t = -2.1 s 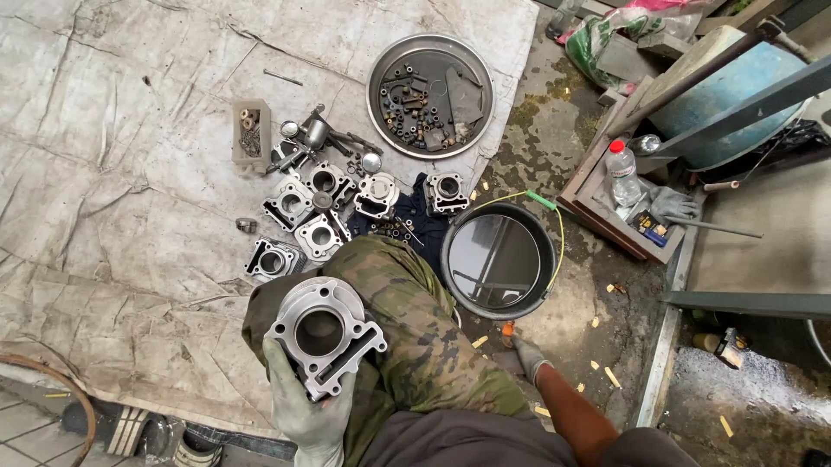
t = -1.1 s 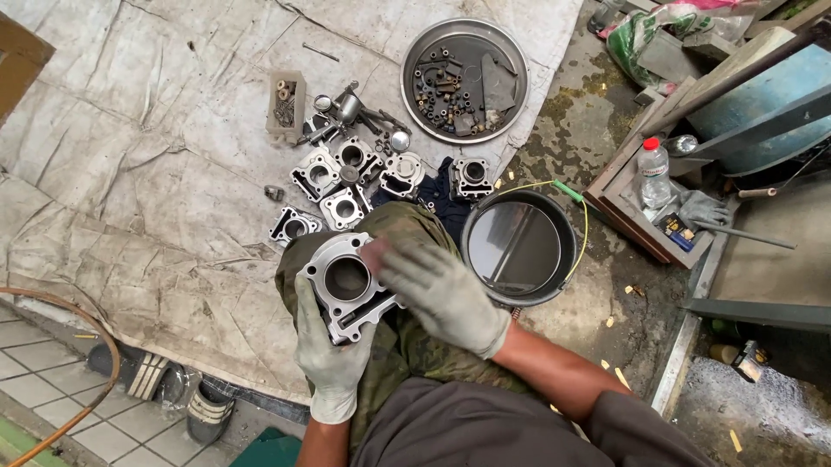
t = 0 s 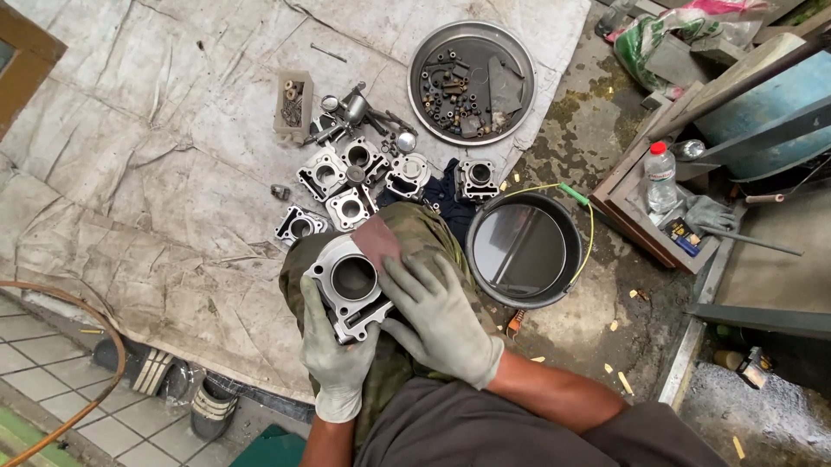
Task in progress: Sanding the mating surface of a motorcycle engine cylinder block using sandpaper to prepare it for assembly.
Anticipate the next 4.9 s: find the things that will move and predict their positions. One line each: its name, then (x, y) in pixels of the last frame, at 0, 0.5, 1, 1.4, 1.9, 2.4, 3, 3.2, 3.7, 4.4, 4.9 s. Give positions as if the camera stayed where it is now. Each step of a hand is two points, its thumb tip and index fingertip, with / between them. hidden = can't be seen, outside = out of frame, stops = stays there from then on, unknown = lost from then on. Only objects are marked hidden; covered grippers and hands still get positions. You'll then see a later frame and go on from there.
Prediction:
reddish-brown sandpaper: (379, 245) (397, 257) (394, 265) (391, 264) (387, 256) (388, 264) (396, 272) (389, 267) (386, 265) (364, 229) (401, 274)
right hand: (379, 322)/(375, 275) (401, 280)/(394, 247) (384, 301)/(378, 265) (398, 293)/(379, 260) (385, 310)/(375, 259) (385, 328)/(381, 271) (373, 334)/(373, 254) (370, 329)/(371, 248) (374, 322)/(370, 245) (359, 299)/(352, 228) (418, 286)/(404, 277)

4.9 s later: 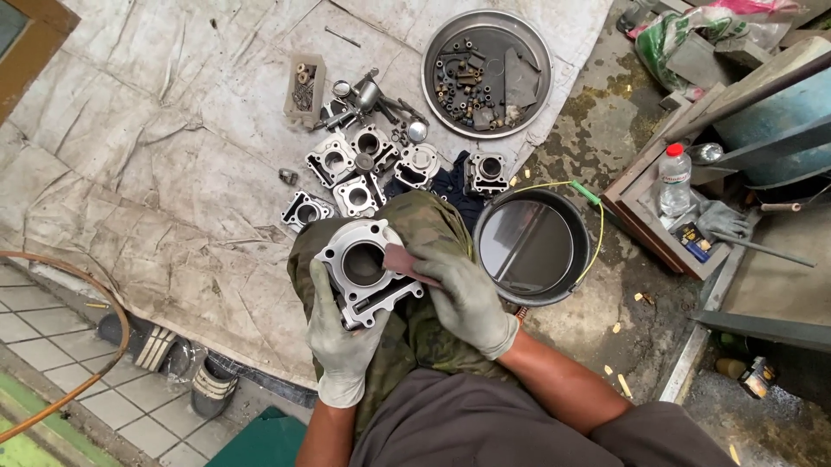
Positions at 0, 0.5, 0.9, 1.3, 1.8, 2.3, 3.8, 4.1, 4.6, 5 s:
reddish-brown sandpaper: (406, 263) (387, 236) (396, 256) (397, 258) (395, 256) (393, 255) (391, 248) (419, 274) (410, 229) (362, 211)
right hand: (423, 276)/(410, 266) (368, 319)/(380, 235) (380, 342)/(388, 259) (385, 352)/(391, 264) (388, 351)/(394, 264) (381, 348)/(391, 264) (392, 335)/(389, 259) (416, 281)/(408, 257) (432, 241)/(426, 224) (364, 292)/(362, 214)

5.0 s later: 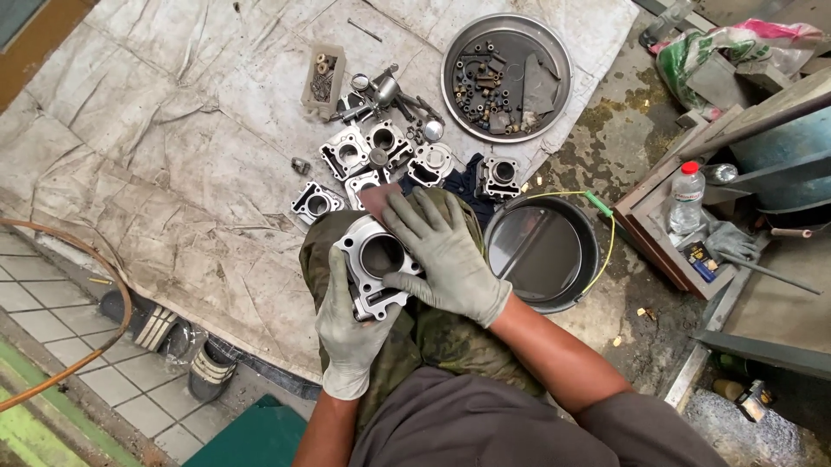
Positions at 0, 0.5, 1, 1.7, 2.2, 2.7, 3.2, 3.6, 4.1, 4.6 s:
reddish-brown sandpaper: (382, 205) (392, 202) (386, 199) (412, 258) (410, 231) (417, 243) (420, 262) (415, 239) (404, 215) (405, 219)
left hand: (395, 280)/(335, 254) (397, 281)/(337, 254) (396, 280)/(333, 248) (399, 284)/(335, 253) (407, 293)/(337, 255) (400, 283)/(345, 255) stops
right hand: (379, 286)/(381, 208) (378, 285)/(388, 203) (374, 283)/(383, 201) (393, 337)/(404, 246) (387, 323)/(403, 234) (401, 324)/(411, 241) (404, 340)/(412, 257) (392, 320)/(403, 236) (386, 304)/(399, 221) (387, 303)/(399, 223)

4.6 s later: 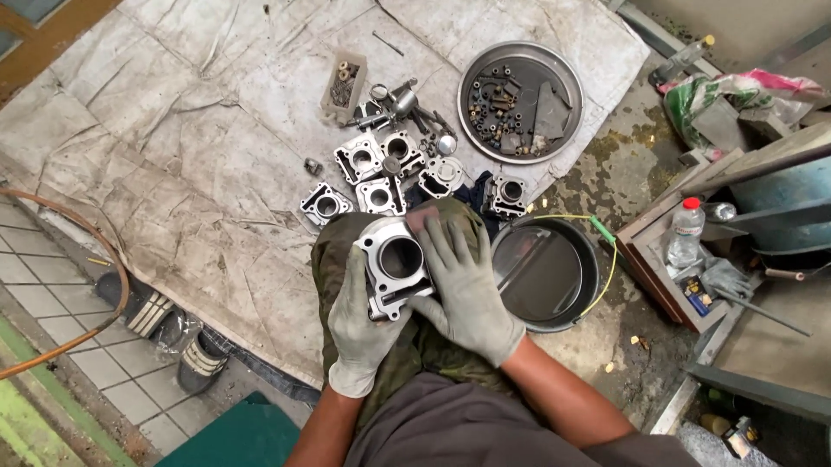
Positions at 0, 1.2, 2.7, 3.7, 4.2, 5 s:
reddish-brown sandpaper: (423, 226) (410, 203) (422, 222) (446, 284) (428, 231) (434, 264)
left hand: (407, 285)/(357, 254) (412, 287)/(354, 252) (412, 284)/(353, 251) (406, 291)/(361, 201) (410, 319)/(345, 252) (427, 298)/(349, 220)
right hand: (399, 306)/(417, 229) (392, 274)/(410, 202) (395, 304)/(416, 225) (424, 304)/(437, 261) (431, 243)/(411, 214) (413, 334)/(428, 259)

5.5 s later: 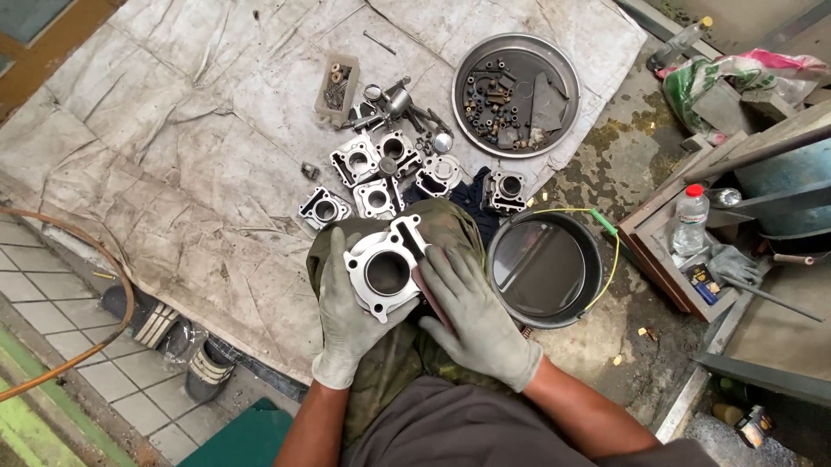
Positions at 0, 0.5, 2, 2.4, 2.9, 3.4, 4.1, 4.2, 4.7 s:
reddish-brown sandpaper: (430, 288) (423, 219) (402, 233) (424, 252) (421, 241) (442, 245) (418, 245) (420, 244) (415, 237)
right hand: (417, 323)/(418, 265) (439, 238)/(422, 210) (402, 299)/(399, 246) (410, 327)/(416, 262) (399, 326)/(412, 247) (466, 275)/(451, 246) (413, 303)/(408, 256) (406, 324)/(409, 250) (397, 319)/(406, 243)

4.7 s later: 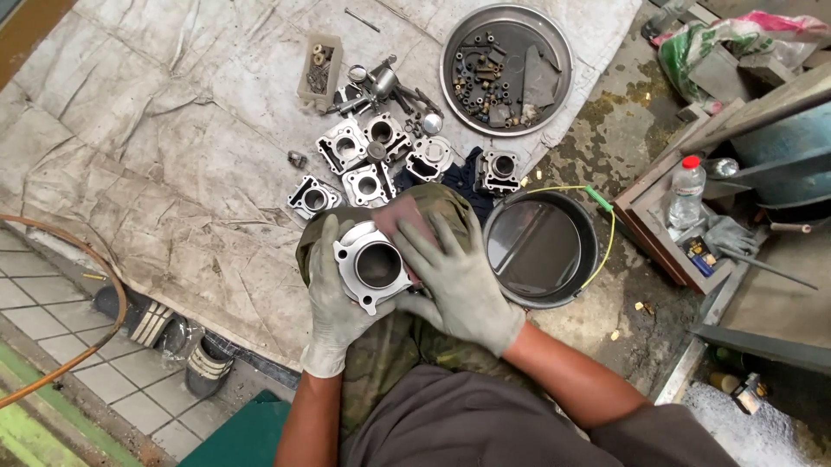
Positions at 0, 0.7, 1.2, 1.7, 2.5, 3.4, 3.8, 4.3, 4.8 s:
silver engine cylinder block: (378, 262) (380, 261) (380, 262) (380, 261) (378, 261) (378, 262) (377, 254) (358, 242) (370, 247)
reddish-brown sandpaper: (403, 226) (410, 238) (421, 261) (430, 274) (407, 229) (406, 230) (422, 195) (427, 235) (452, 249)
left hand: (411, 293)/(330, 219) (410, 287)/(326, 219) (411, 286)/(326, 220) (411, 286)/(323, 221) (409, 287)/(327, 216) (407, 292)/(328, 217) (390, 293)/(334, 193) (349, 278)/(287, 213) (376, 318)/(311, 206)
right hand: (388, 311)/(393, 232) (393, 323)/(399, 243) (404, 341)/(409, 262) (434, 312)/(412, 275) (397, 308)/(390, 231) (417, 279)/(395, 243) (430, 206)/(408, 184) (415, 238)/(408, 220) (443, 247)/(436, 230)

